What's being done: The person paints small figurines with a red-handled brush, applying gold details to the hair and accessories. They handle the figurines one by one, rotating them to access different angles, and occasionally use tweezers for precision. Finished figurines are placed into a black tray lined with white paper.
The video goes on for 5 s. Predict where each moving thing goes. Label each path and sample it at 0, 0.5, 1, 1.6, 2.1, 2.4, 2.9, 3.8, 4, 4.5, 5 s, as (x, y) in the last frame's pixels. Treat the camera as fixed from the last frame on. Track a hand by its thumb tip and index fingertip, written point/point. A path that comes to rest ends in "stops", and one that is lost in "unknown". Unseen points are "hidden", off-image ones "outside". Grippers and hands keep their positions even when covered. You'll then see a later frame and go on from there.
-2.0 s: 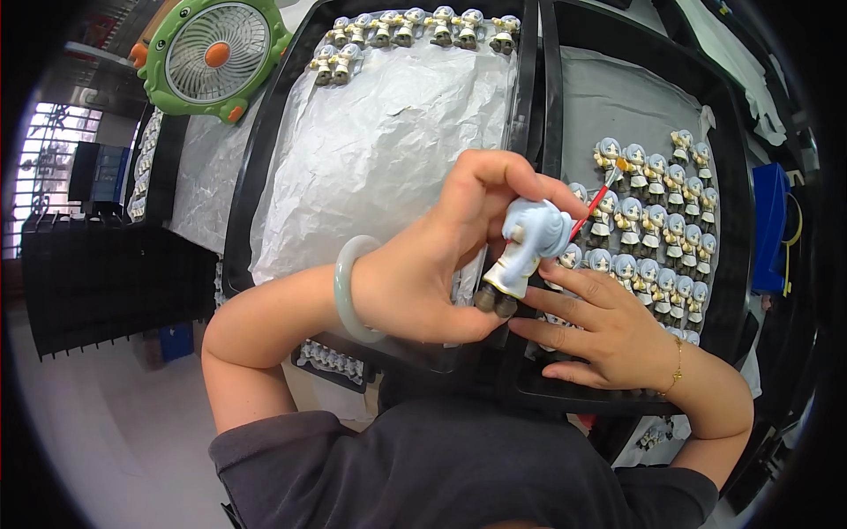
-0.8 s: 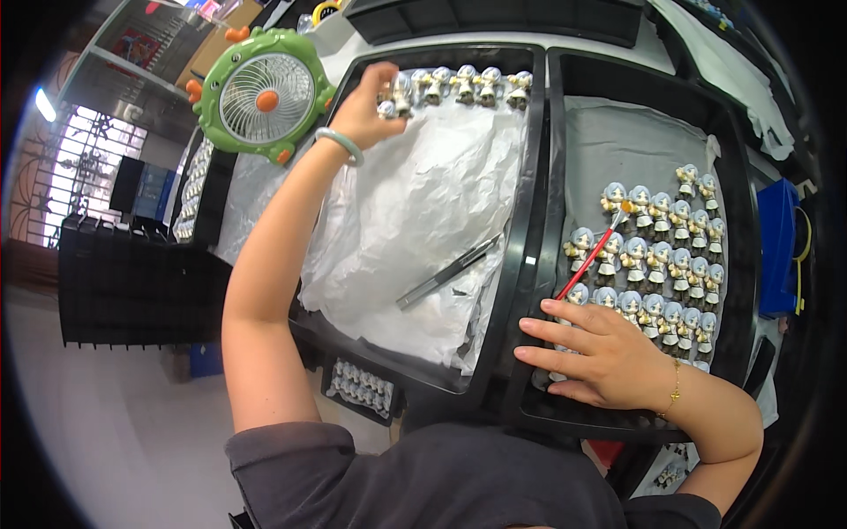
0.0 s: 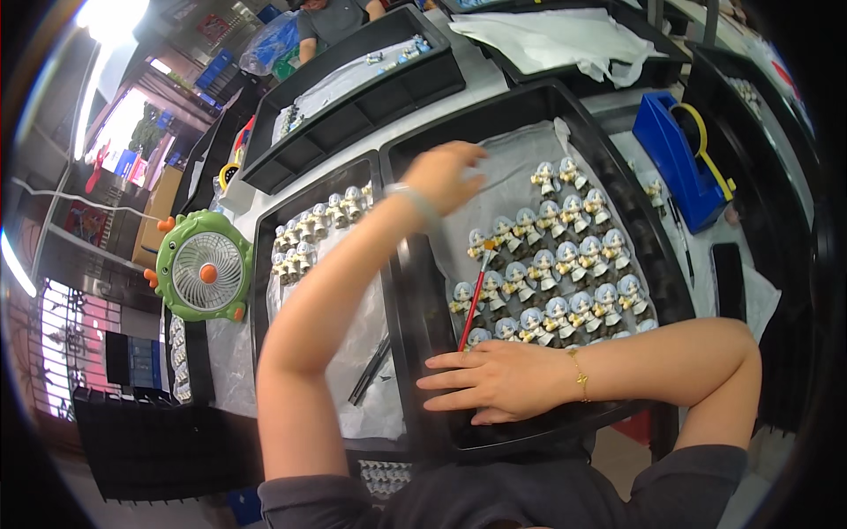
blue-haired figurine in white dress: (545, 177) (521, 154) (342, 309) (362, 319) (310, 294) (308, 237) (326, 247) (319, 250) stops
blue-haired figurine in white dress: (572, 172) (572, 172) (572, 172) (572, 172) (572, 172) (572, 172) (572, 172) (579, 176) (575, 172) (394, 236) (324, 313)
left hand: (482, 180)/(481, 155) (512, 153)/(510, 136) (370, 354)/(347, 255) (380, 352)/(354, 282) (337, 313)/(301, 257) (319, 255)/(299, 218) (329, 272)/(321, 227) (570, 166)/(560, 151) (576, 169)/(563, 159) (392, 238)/(413, 196) (360, 356)/(321, 261)
right hand: (480, 418)/(436, 402) (482, 414)/(435, 399) (493, 412)/(445, 401) (500, 412)/(447, 402) (503, 410)/(449, 402) (496, 409)/(444, 401) (488, 411)/(441, 402) (485, 407)/(434, 396) (484, 410)/(432, 396) (489, 408)/(438, 398) (498, 408)/(446, 401)

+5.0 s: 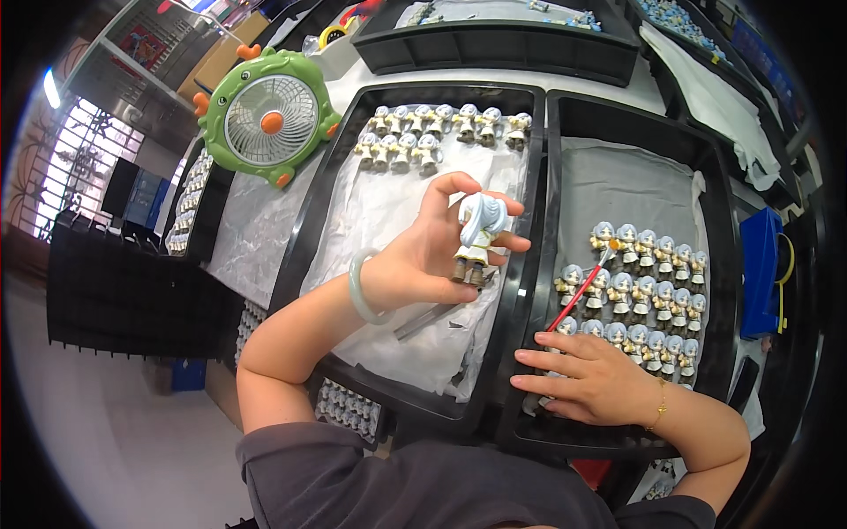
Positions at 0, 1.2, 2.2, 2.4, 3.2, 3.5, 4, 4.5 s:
blue-haired figurine in white dress: (478, 238) (442, 142) (450, 157) stops
blue-haired figurine in white dress: (603, 241) (603, 241) (595, 230) (602, 204) (530, 274) (534, 276) (524, 277) (451, 144)
left hand: (474, 303)/(481, 172) (440, 168)/(441, 118) (598, 229)/(584, 218) (603, 202)/(601, 184) (506, 336)/(548, 203) (508, 322)/(553, 224) (511, 310)/(533, 233) (451, 170)/(442, 115)
right hand: (554, 406)/(520, 382) (552, 405)/(520, 382) (538, 403)/(506, 376) (536, 403)/(505, 378) (553, 408)/(521, 385) stops

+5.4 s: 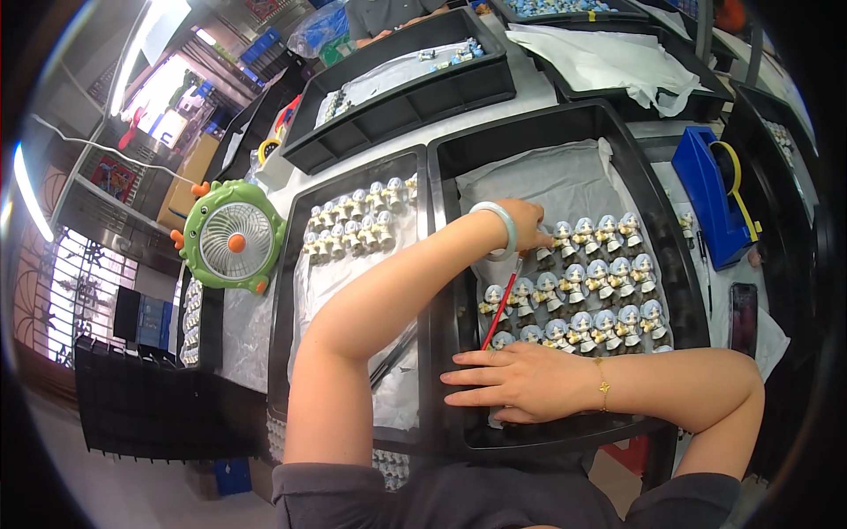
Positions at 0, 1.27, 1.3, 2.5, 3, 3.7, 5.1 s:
blue-haired figurine in white dress: (543, 242) (413, 327) (413, 328) (408, 218) (407, 226) stops
blue-haired figurine in white dress: (564, 239) (564, 239) (564, 239) (564, 239) (556, 234) (420, 302) (422, 312)
left hand: (541, 242)/(532, 222) (416, 346)/(411, 291) (416, 347)/(409, 289) (410, 209)/(417, 166) (551, 231)/(541, 209) (414, 335)/(411, 255) (430, 338)/(417, 272)
right hand: (503, 416)/(456, 399) (514, 411)/(468, 403) (514, 411)/(468, 403) (504, 416)/(460, 401) (493, 414)/(447, 401) (479, 438)/(461, 408) (513, 412)/(464, 389)

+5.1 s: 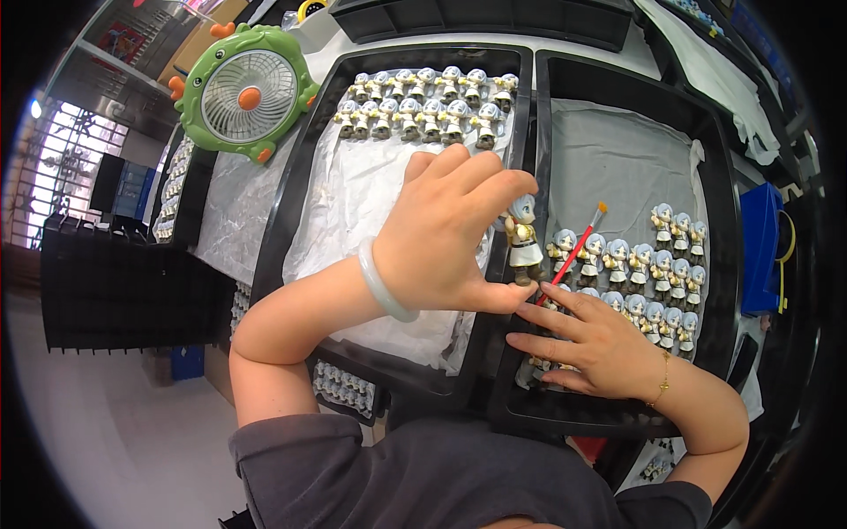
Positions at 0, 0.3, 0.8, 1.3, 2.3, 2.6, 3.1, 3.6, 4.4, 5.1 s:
blue-haired figurine in white dress: (521, 239) (326, 60) (328, 157) (334, 153) stops
blue-haired figurine in white dress: (662, 222) (662, 222) (662, 222) (662, 222) (499, 251) (484, 233) (425, 141) (353, 157) stops
blue-haired figurine in white dress: (682, 230) (682, 230) (682, 230) (682, 230) (682, 230) (682, 230) (682, 230) (682, 230) (675, 232) (512, 248)
left hand: (510, 273)/(526, 187) (353, 94)/(331, 47) (316, 182)/(334, 136) (592, 168)/(600, 143) (489, 321)/(524, 183) (479, 263)/(509, 188) (425, 183)/(422, 109) (341, 176)/(355, 134) (680, 224)/(672, 201) (486, 310)/(533, 182)
right hand: (551, 377)/(516, 341) (553, 374)/(514, 338) (553, 375)/(514, 344) (543, 372)/(509, 339) (553, 369)/(515, 344) (557, 366)/(516, 340) (557, 366)/(516, 341) (554, 366)/(515, 342) (535, 368)/(499, 341) (555, 369)/(518, 342)

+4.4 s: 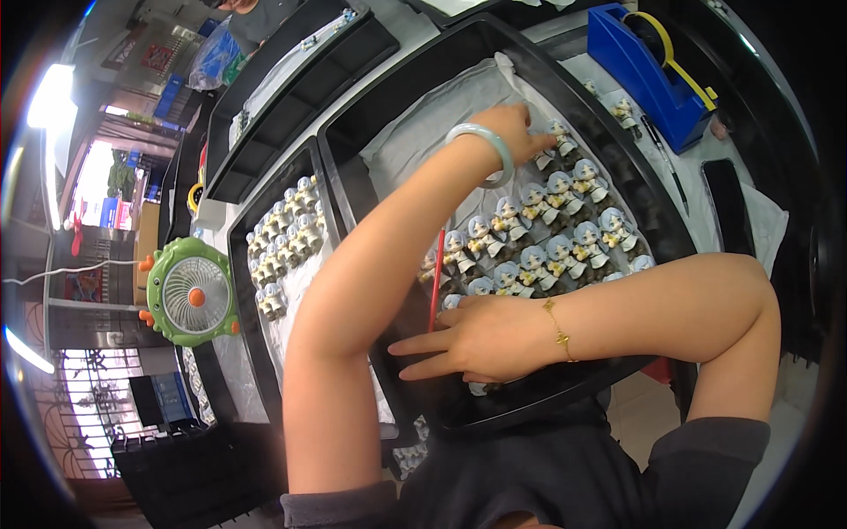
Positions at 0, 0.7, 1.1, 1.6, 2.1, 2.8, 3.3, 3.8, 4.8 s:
blue-haired figurine in white dress: (543, 153) (329, 323) (334, 334) (340, 329) (286, 287) stops
blue-haired figurine in white dress: (562, 138) (562, 138) (562, 138) (562, 138) (562, 138) (568, 139) (363, 256) (337, 320) (354, 322)
left hand: (538, 143)/(522, 128) (354, 368)/(311, 274) (355, 361)/(317, 293) (347, 348)/(312, 293) (295, 307)/(277, 268) (569, 137)/(549, 117) (358, 295)/(371, 204) (357, 353)/(307, 291) (365, 343)/(323, 301)
right hand: (472, 375)/(411, 375) (485, 367)/(423, 368) (491, 366)/(424, 372) unknown

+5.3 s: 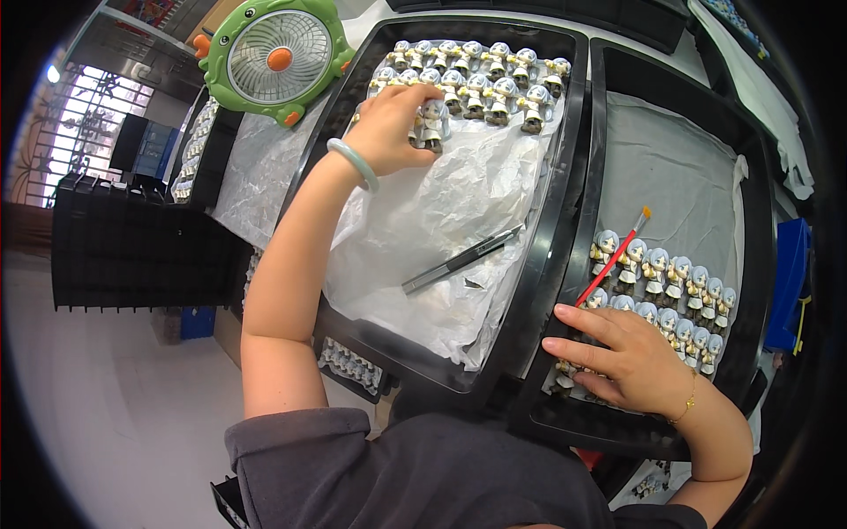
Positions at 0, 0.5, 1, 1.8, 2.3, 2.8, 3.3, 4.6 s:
blue-haired figurine in white dress: (676, 278) (676, 278) (674, 271) (527, 203) (520, 224) (522, 235) (467, 144) (481, 180)
left hand: (424, 149)/(436, 94) (468, 163)/(519, 106) (672, 280)/(670, 250) (509, 280)/(530, 151) (509, 288)/(543, 154) (518, 270)/(536, 181) (475, 181)/(474, 115) (481, 221)/(496, 147)
right hand: (585, 378)/(550, 346) (575, 380)/(543, 343) (568, 373)/(538, 341) (575, 374)/(546, 344) (585, 375)/(549, 346) (586, 375)/(549, 344) (580, 373)/(547, 343) (580, 373)/(549, 345)

